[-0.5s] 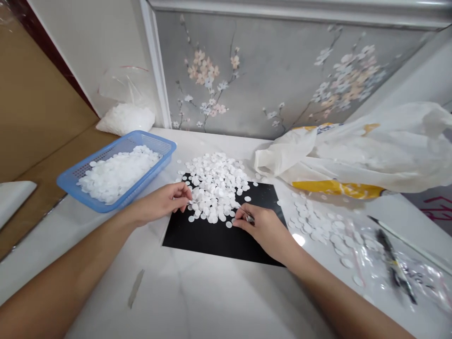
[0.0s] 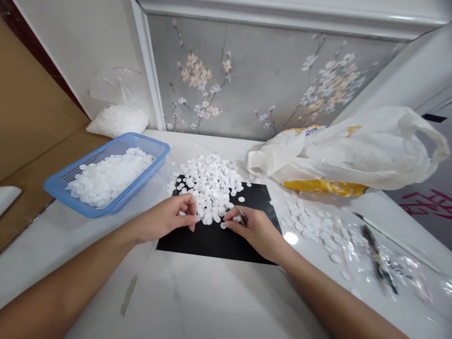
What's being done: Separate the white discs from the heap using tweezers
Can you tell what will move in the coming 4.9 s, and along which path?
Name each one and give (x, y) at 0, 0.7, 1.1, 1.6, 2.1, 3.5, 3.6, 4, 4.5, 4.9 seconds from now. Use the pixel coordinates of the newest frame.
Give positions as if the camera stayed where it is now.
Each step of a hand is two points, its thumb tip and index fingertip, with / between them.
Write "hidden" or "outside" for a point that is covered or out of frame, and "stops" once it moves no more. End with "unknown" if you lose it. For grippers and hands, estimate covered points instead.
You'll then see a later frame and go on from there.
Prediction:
metal tweezers: (242, 217) (246, 212) (242, 219) (187, 177) (178, 153) (226, 230) stops
left hand: (201, 220)/(197, 218) (217, 217)/(214, 229) (216, 218)/(213, 225) (133, 159)/(141, 160) (145, 164)/(148, 165) (222, 224)/(220, 226) (223, 226)/(221, 226) (224, 227)/(221, 229) (223, 229)/(223, 233) (223, 230)/(225, 234)
right hand: (228, 221)/(227, 224) (226, 219)/(231, 223) (223, 219)/(221, 225) (170, 166)/(168, 186) (163, 151)/(163, 167) (234, 238)/(221, 217) (234, 238)/(221, 218) (235, 239)/(222, 220) (235, 242)/(222, 222) (237, 243)/(223, 222)

